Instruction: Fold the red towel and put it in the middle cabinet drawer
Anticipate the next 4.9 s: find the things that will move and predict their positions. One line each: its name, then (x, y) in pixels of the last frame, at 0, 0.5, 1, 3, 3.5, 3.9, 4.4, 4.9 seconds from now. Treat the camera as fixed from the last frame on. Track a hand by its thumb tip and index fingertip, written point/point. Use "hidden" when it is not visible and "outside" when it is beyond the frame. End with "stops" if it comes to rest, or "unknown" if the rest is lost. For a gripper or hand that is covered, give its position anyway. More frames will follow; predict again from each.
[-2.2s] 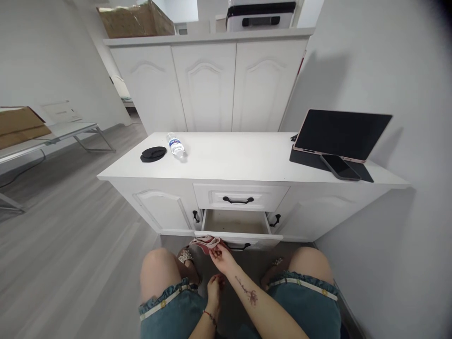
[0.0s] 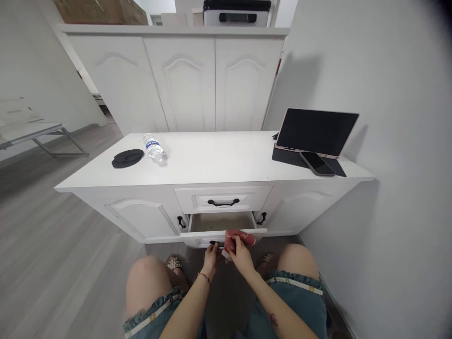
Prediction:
red patterned towel: (237, 240) (237, 252) (234, 265) (239, 283) (237, 282) (236, 282) (234, 282) (288, 240)
white drawer with black handle: (224, 240) (224, 230) (224, 221) (234, 224) (234, 224) (234, 224) (234, 224) hidden
white drawer with black handle: (223, 200) (223, 200) (223, 200) (223, 200) (223, 198) (224, 200) (225, 213) (226, 225)
left hand: (219, 241)/(218, 247) (218, 232)/(217, 237) (216, 226)/(216, 228) (221, 243)/(217, 241) (218, 202)/(217, 203) (219, 203)/(217, 205) (219, 217)/(218, 219) (219, 230)/(219, 231)
right hand: (229, 249)/(231, 239) (238, 253)/(239, 244) (235, 267)/(234, 257) (234, 275)/(240, 281) unknown

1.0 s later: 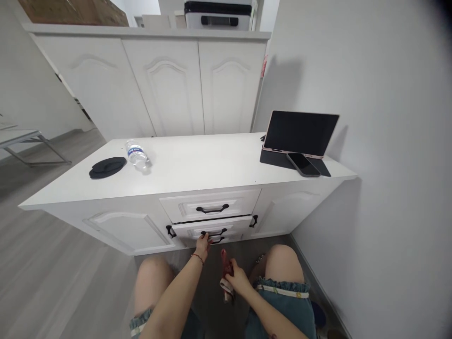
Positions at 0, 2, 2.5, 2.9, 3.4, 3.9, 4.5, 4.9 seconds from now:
red patterned towel: (227, 273) (232, 291) (230, 292) (229, 292) (227, 292) (276, 247) (212, 217) (195, 237)
white drawer with black handle: (213, 229) (217, 239) (217, 239) (217, 239) (217, 239) hidden hidden hidden
white drawer with black handle: (212, 205) (212, 205) (212, 205) (213, 207) (214, 221) (215, 234) (217, 256) (218, 266)
left hand: (207, 233)/(208, 235) (212, 253)/(207, 250) (207, 209)/(206, 210) (207, 210)/(206, 213) (207, 226)/(207, 228) (208, 240)/(208, 241) (209, 265)/(209, 266) (210, 275)/(211, 275)
right hand: (228, 275)/(226, 264) (228, 284)/(234, 289) unknown

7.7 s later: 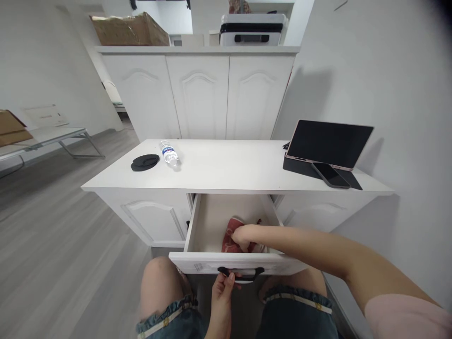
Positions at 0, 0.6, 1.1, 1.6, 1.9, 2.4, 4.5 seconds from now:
red patterned towel: hidden (211, 229) (210, 216) (201, 223) (210, 216) (248, 211) hidden
white drawer with black handle: (240, 266) (240, 259) (238, 248) (238, 231) (239, 225) (237, 221) (238, 225)
left hand: (233, 273)/(234, 273) (232, 265)/(234, 269) (231, 254)/(233, 259) (218, 230)/(221, 231) (224, 230)/(226, 230) (230, 227)/(230, 230) (208, 258)/(208, 258)

